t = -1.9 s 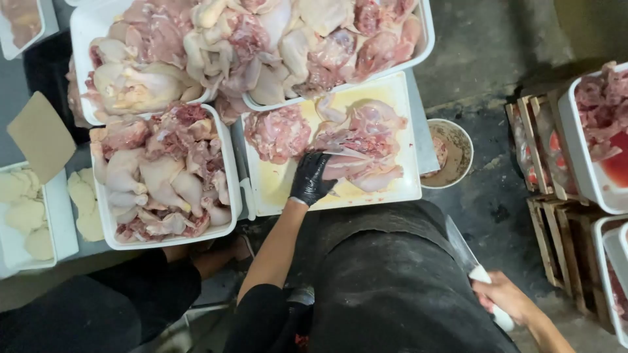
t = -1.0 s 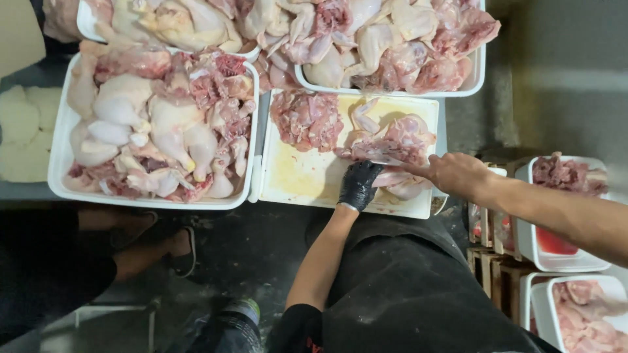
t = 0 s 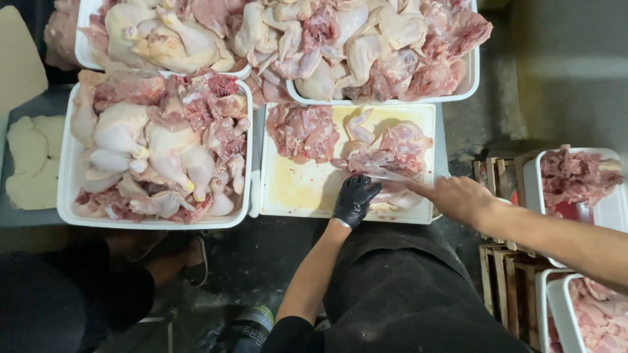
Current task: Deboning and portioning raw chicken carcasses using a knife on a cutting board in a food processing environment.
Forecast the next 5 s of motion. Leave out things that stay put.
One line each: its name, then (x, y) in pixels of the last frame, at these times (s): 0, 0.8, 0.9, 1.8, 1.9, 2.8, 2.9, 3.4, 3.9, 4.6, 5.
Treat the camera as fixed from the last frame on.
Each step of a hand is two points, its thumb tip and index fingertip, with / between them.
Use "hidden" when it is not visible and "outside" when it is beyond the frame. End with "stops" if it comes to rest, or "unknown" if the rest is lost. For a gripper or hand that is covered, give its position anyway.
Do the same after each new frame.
white-handled knife: (417, 183) (409, 179) (406, 181) (465, 192) (456, 197) (402, 183) (408, 186) (409, 187) (402, 180) (390, 184) (384, 188)
chicken carcass with wings: (388, 162) (387, 159) (388, 159) (391, 162) (393, 160) (392, 160) (392, 161) (399, 163) (401, 162) (397, 165) (393, 165)
chicken breast fillet: hidden hidden hidden hidden hidden hidden hidden hidden (356, 191) (348, 199) (347, 202)
left hand: (367, 194)/(380, 186) (369, 192)/(383, 184) (370, 190)/(383, 183) (366, 194)/(382, 183) (363, 200)/(378, 186) (359, 204)/(374, 193) (358, 202)/(373, 195) (355, 195)/(366, 194) (342, 202)/(354, 198) (345, 200)/(348, 203) (346, 204)/(348, 204)
right hand: (445, 197)/(411, 185) (436, 197)/(406, 184) (432, 197)/(406, 184) (485, 206)/(465, 185) (493, 209)/(451, 188) (411, 193)/(387, 188) (421, 196)/(396, 190) (424, 198)/(399, 194) (401, 195)/(382, 178) (384, 198)/(368, 179) (386, 204)/(370, 188)

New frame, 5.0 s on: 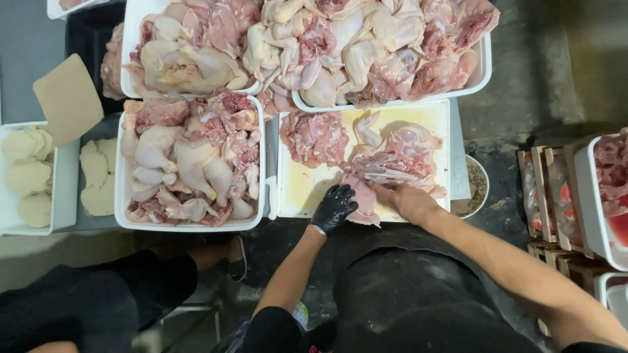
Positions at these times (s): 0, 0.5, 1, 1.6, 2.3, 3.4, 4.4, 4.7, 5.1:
white-handled knife: (385, 186) (370, 179) (395, 201) (379, 203) (406, 226) (447, 226) (432, 210) (421, 203) (416, 195)
chicken carcass with wings: (394, 162) (396, 161) (394, 164) (394, 166) (389, 170) (396, 172) (413, 165) stops
chicken breast fillet: (361, 200) (353, 204) (357, 194) (352, 212) (307, 221) outside stops
left hand: (356, 202)/(358, 202) (348, 209)/(352, 207) (372, 201)/(342, 171) (359, 199)/(346, 183) (309, 211)/(291, 192) (367, 181)/(365, 167) (387, 188)/(383, 182) (386, 189)/(382, 183) (382, 190)/(377, 185)
right hand: (387, 201)/(371, 186) (371, 191)/(354, 175) (398, 214)/(381, 193) (383, 216)/(370, 198) (407, 238)/(393, 210) (444, 246)/(450, 214) (437, 224)/(431, 201) (406, 215)/(419, 203) (408, 205)/(418, 197)

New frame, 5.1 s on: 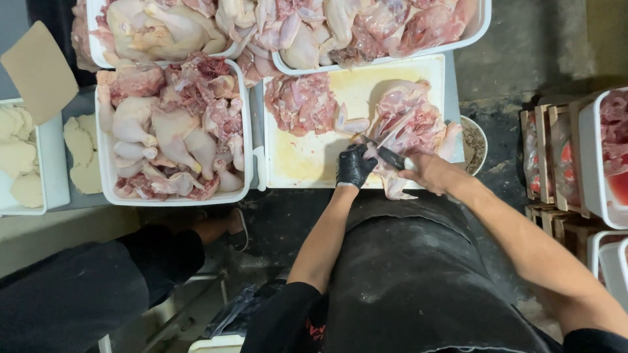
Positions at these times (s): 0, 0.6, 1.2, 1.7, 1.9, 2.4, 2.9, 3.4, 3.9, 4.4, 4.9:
white-handled knife: (407, 164) (403, 174) (392, 184) (434, 198) (448, 201) (431, 186) (420, 171) (496, 178) (470, 175) (466, 170) (457, 179)
small chicken meat trimming: (371, 151) (365, 158) (318, 138) hidden hidden hidden hidden hidden hidden hidden hidden
left hand: (375, 159)/(369, 154) (373, 161)/(366, 159) (322, 137)/(318, 141) (283, 78)/(280, 78) (311, 88)/(305, 77) (406, 133)/(382, 114) (388, 133)/(370, 139) (418, 145)/(421, 130) (414, 128)/(411, 124) (403, 123)/(400, 120) (412, 120)/(411, 125)
right hand: (398, 174)/(409, 165) (393, 182)/(403, 178) (381, 195)/(385, 185) (431, 201)/(435, 207) (438, 216)/(445, 204) (426, 193)/(425, 183) (415, 156)/(406, 168) (489, 193)/(496, 168) (474, 186)/(466, 158) (468, 175)/(456, 151) (458, 185)/(448, 160)

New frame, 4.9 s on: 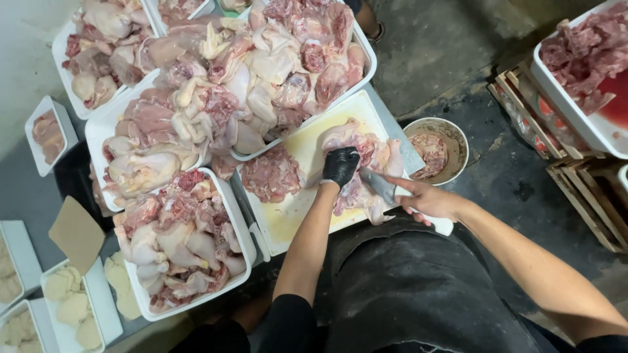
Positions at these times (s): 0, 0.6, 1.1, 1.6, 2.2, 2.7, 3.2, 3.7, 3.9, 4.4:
white-handled knife: (398, 193) (400, 206) (432, 233) (379, 171) (370, 175) (398, 197) (395, 164) (378, 190) (411, 202) (384, 192)
chicken carcass with wings: (360, 167) (348, 169) (348, 169) (353, 159) (350, 164) (357, 163) (343, 158) (324, 172) (312, 170) (339, 170)
left hand: (358, 152)/(360, 156) (261, 166)/(253, 151) (264, 165)/(259, 159) (350, 168)/(327, 169) (343, 180)/(330, 185) (339, 184)/(330, 180) (326, 178)/(315, 174) (308, 174)/(309, 168) (296, 164)/(306, 163) (336, 180)/(337, 149)
right hand: (399, 199)/(386, 179) (403, 220)/(392, 193) (428, 218)/(462, 258) (393, 184)/(390, 172) (373, 184)/(379, 185) (405, 211)/(411, 204) (400, 178)/(409, 184) (385, 199)/(393, 209) (416, 213)/(414, 220) (385, 193)/(398, 214)

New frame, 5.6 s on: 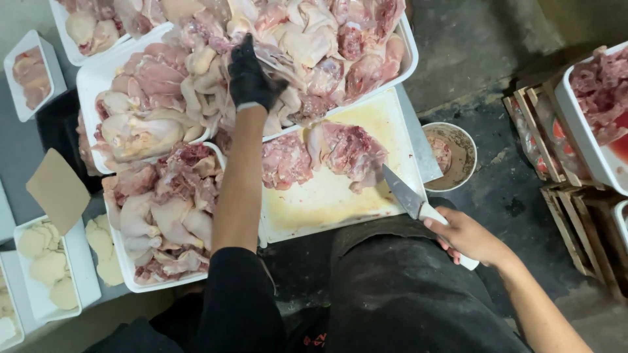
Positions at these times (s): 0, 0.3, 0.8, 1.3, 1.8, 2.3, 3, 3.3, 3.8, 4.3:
white-handled knife: (425, 210) (428, 208) (428, 216) (427, 215) (433, 218) (436, 213) (432, 206) (427, 198) (413, 194) (408, 191)
chicken hindquarter with legs: (347, 152) (357, 160) stops
left hand: (287, 79)/(246, 35) (358, 142)/(365, 133) (353, 132)/(359, 129) (355, 125)/(356, 118) (363, 120)/(364, 120) (358, 120)/(361, 123) (356, 124)/(357, 123) (356, 137)/(355, 132) (354, 128)/(356, 128) (361, 127)/(360, 126)
right hand: (424, 220)/(431, 231) (430, 221)/(433, 230) (430, 228)/(433, 236) (429, 224)/(428, 231) (432, 225)/(438, 227) (433, 223)/(448, 222) (433, 218)/(446, 210) (440, 217)/(435, 193) (416, 202)/(420, 191) (401, 214)/(416, 201)

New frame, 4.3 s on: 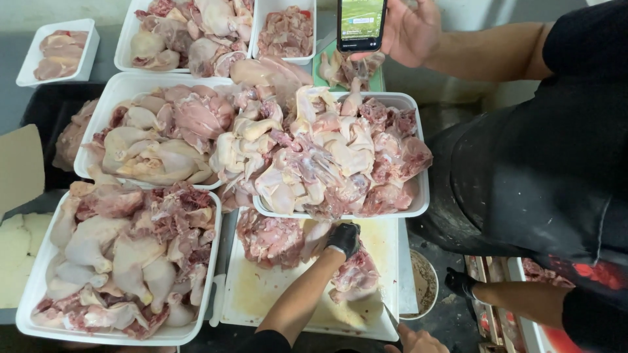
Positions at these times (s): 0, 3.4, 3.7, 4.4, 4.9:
left hand: (360, 237)/(358, 236) (354, 236)/(358, 235) (344, 225)/(357, 230) (348, 234)/(350, 236) (347, 240)/(348, 243)

